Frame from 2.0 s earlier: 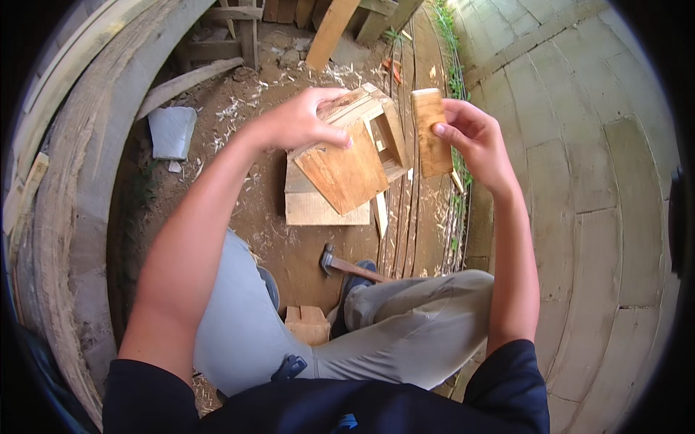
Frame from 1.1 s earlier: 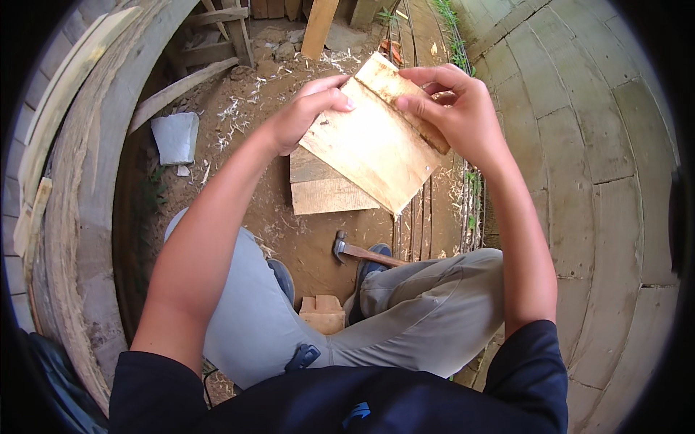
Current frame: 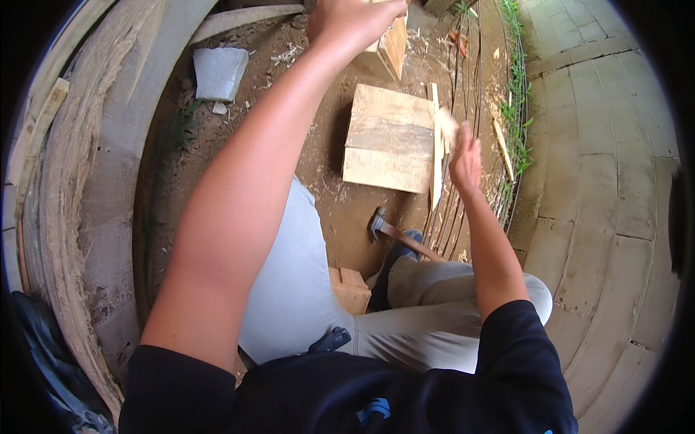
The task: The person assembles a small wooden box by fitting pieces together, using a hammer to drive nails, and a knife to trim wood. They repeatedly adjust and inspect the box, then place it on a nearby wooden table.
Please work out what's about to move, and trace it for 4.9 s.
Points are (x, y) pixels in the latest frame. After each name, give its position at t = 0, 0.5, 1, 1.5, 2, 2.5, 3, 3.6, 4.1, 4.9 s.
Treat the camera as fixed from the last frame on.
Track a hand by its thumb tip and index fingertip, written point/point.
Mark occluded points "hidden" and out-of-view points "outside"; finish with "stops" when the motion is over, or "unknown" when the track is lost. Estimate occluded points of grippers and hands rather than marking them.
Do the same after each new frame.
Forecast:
small wooden box: (384, 41) (370, 27) (424, 50) (452, 98) (456, 113) (470, 103) (471, 86) (479, 79) (463, 89) (455, 95)
short thin wooden slat: (448, 132) (445, 126) (546, 91) (565, 98) (513, 87) (505, 70) (499, 50) (485, 63) (478, 55) (470, 58)
left hand: (398, 2)/outside (392, 16)/(346, 4) (418, 31)/(385, 17) (442, 66)/(430, 40) (460, 77)/(448, 50) (462, 69)/(455, 42) (441, 40)/(450, 29) (438, 60)/(422, 25) (442, 23)/(419, 32) (436, 25)/(429, 17)
right hand: (463, 149)/(466, 124) (445, 147)/(442, 137) (549, 93)/(537, 90) (575, 108)/(569, 91) (523, 87)/(520, 67) (522, 76)/(525, 58) (576, 85)/(550, 70) (539, 110)/(551, 57) (537, 105)/(532, 63) (528, 98)/(521, 68)

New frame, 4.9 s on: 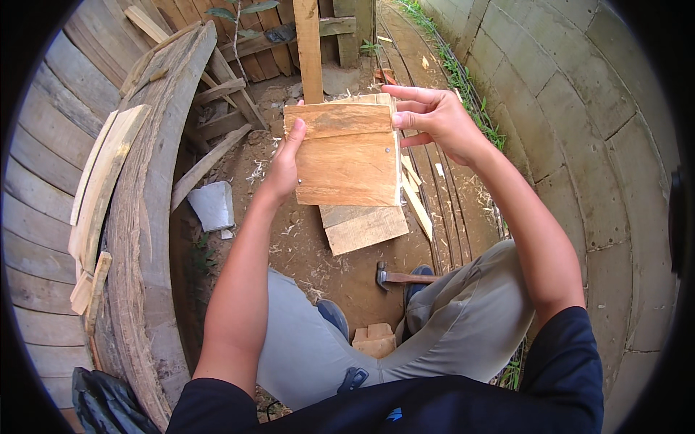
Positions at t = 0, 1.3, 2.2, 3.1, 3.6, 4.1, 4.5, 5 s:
small wooden box: (345, 155) (350, 143) (334, 181) (350, 165) (356, 170) (377, 160) (350, 187) (349, 177)
short thin wooden slat: (339, 119) (364, 138) (349, 181) hidden hidden hidden hidden hidden
wooden-handled knife: hidden hidden hidden hidden (142, 85) (142, 85) (151, 79) (363, 98)
left hand: (299, 117)/(305, 103) (356, 143)/(316, 108) (356, 179)/(328, 146) (373, 181)/(342, 148) (373, 179)/(351, 153) (401, 172)/(378, 142) (406, 171)/(381, 144) (372, 182)/(351, 155)
right hand: (390, 116)/(383, 91) (388, 154)/(374, 101) (396, 161)/(391, 155) (379, 162)/(382, 158) (382, 171)/(383, 166) (191, 66)/(188, 57) (168, 72)/(171, 65) (392, 109)/(399, 129)

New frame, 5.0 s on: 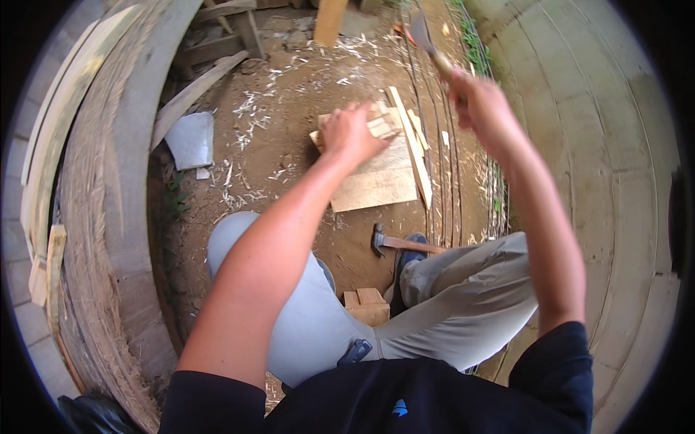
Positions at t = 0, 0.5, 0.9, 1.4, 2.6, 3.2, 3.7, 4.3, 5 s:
small wooden box: (364, 129) (351, 141) stops
wooden-handled knife: (433, 53) (412, 171) (407, 171) (408, 177) (410, 178) (408, 178) (409, 178) (412, 175) (403, 146)
left hand: (390, 141)/(369, 105) (371, 150)/(353, 108) (371, 150)/(352, 107) (373, 150)/(355, 108) stops
right hand: (449, 73)/(449, 96) (412, 181)/(419, 185) (409, 181)/(412, 182) (411, 185)/(412, 188) (415, 185)/(417, 192) (415, 187)/(417, 194) (416, 187)/(417, 194) (422, 181)/(425, 187) (408, 146)/(432, 131)

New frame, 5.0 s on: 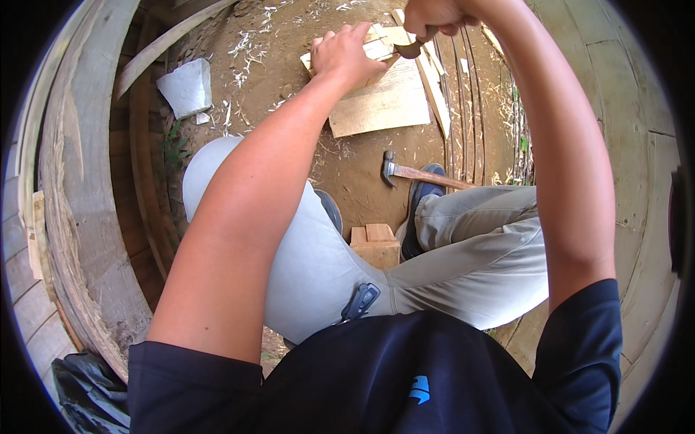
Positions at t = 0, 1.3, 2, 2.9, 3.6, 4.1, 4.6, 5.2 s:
short thin wooden slat: (378, 68) (380, 63) (391, 72) (416, 66) (418, 72) (423, 80) (419, 71) hidden
wooden-handled knife: (414, 46) (421, 64) (432, 97) (450, 97) (456, 97) (462, 81) (453, 82) hidden
left hand: (385, 66)/(369, 26) (383, 63)/(379, 26) (392, 72)/(391, 59) (416, 71)/(408, 55) (419, 74)/(414, 69) (418, 77)/(419, 75) (417, 72)/(415, 68) (459, 115)/(459, 71)
right hand: (423, 52)/(451, 37) (440, 70)/(444, 66) (438, 113)/(442, 120) (460, 105)/(467, 112) (469, 108)/(475, 107) (479, 76)/(484, 81) (464, 77)/(482, 81) (465, 88)/(473, 91)

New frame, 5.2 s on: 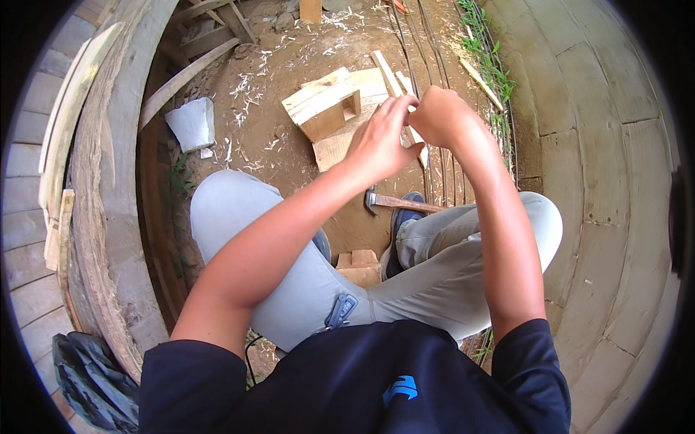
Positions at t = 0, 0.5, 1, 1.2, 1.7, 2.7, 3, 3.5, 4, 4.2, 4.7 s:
short thin wooden slat: hidden hidden (396, 100) (395, 97) (374, 104) (376, 102) (376, 103) (375, 103) (375, 102) (372, 106) (365, 106)
wooden-handled knife: hidden hidden (401, 118) (397, 118) (378, 113) (377, 108) (377, 107) (378, 108) (370, 110) (361, 108) (349, 115)
left hand: (416, 141)/(412, 104) (417, 128)/(413, 103) (408, 123)/(405, 112) (403, 123)/(399, 111) (380, 120)/(371, 107) unknown
right hand: (418, 117)/(429, 119) (405, 120)/(408, 125) (457, 90)/(459, 98) (410, 127)/(419, 109) (378, 111)/(380, 114) (377, 110)/(380, 111) (377, 111)/(380, 111) (378, 111)/(380, 111) (377, 111)/(379, 111) (374, 109)/(378, 113) (370, 113)/(372, 113)

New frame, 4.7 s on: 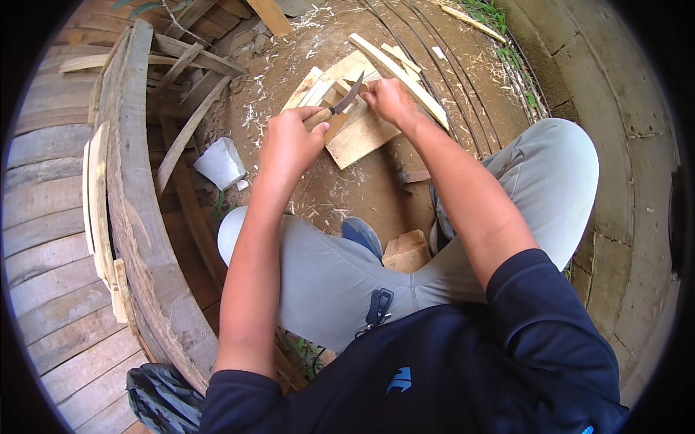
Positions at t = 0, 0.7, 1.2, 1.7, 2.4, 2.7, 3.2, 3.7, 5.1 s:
wooden-handled knife: (332, 111) (338, 110) (337, 114) (346, 116) (346, 117) (351, 116) (349, 116) (355, 117) (352, 123)
claw hammer with wooden handle: (416, 176) (416, 176) (416, 176) (416, 176) (423, 175) (422, 170) (400, 120) (382, 90) (390, 94)
left hand: (325, 127)/(317, 113) (332, 122)/(322, 109) (332, 124)/(321, 115) (342, 125)/(329, 120) (341, 127)/(331, 123) (346, 128)/(336, 125) (346, 123)/(332, 124) (349, 124)/(336, 127) (349, 140)/(338, 146)
right hand: (365, 97)/(368, 96) (365, 93)/(373, 95) (365, 96)/(373, 98) (375, 106)/(377, 103) (433, 163)/(436, 155) (433, 163)/(433, 159) (452, 115)/(462, 112) (414, 94)/(435, 95) (429, 101)/(424, 83)

